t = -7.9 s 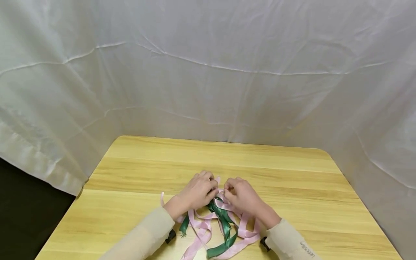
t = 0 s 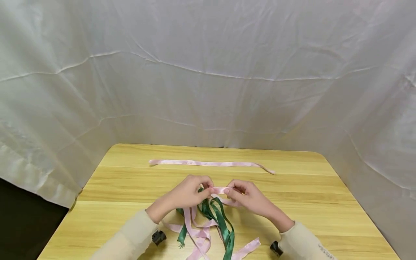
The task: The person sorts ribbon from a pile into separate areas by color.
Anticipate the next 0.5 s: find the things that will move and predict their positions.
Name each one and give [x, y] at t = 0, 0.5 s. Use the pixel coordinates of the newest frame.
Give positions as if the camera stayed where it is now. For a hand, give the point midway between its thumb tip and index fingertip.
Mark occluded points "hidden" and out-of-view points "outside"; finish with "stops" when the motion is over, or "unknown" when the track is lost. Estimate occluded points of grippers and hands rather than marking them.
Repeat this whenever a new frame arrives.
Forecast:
pink satin ribbon: [222, 191] [224, 179]
left hand: [215, 192] [202, 182]
right hand: [227, 194] [238, 183]

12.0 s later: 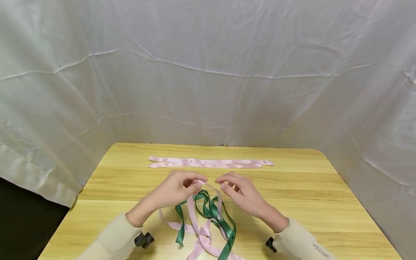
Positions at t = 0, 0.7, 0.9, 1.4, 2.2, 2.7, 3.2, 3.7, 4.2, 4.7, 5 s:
pink satin ribbon: [191, 201] [192, 207] [192, 205] [194, 199] [200, 178] [205, 175] [208, 173] stops
left hand: [206, 183] [210, 184] [208, 187] [200, 183] [189, 183] [178, 180] [169, 177] [158, 173] [152, 170] [149, 172] [149, 171]
right hand: [219, 183] [212, 188] [211, 187] [219, 186] [233, 175] [243, 174] [252, 172] [259, 172] [265, 171] [271, 171] [271, 171]

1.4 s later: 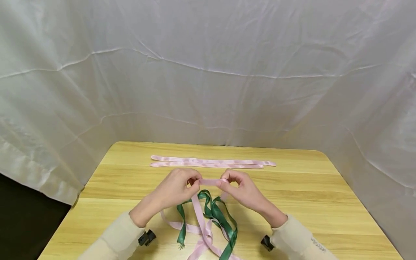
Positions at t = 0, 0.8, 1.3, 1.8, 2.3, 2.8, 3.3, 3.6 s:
pink satin ribbon: [196, 199] [202, 178] [207, 175] [210, 173] stops
left hand: [202, 184] [191, 182] [180, 180] [171, 177] [160, 172] [154, 169] [150, 171] [150, 170]
right hand: [222, 186] [236, 176] [246, 175] [255, 173] [261, 173] [267, 172] [273, 172] [273, 171]

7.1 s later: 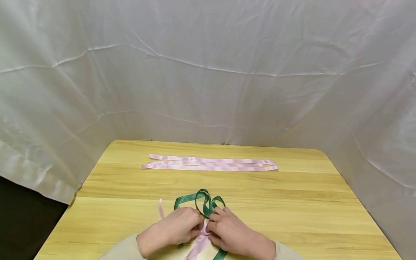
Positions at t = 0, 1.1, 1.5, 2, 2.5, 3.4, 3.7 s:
pink satin ribbon: [203, 237] [221, 193] [224, 183] [222, 181] [217, 176] [216, 171] [216, 170]
left hand: [200, 232] [196, 196] [182, 186] [174, 179] [169, 175] [160, 170] [155, 170]
right hand: [208, 235] [228, 193] [240, 183] [243, 184] [253, 178] [276, 175] [280, 173]

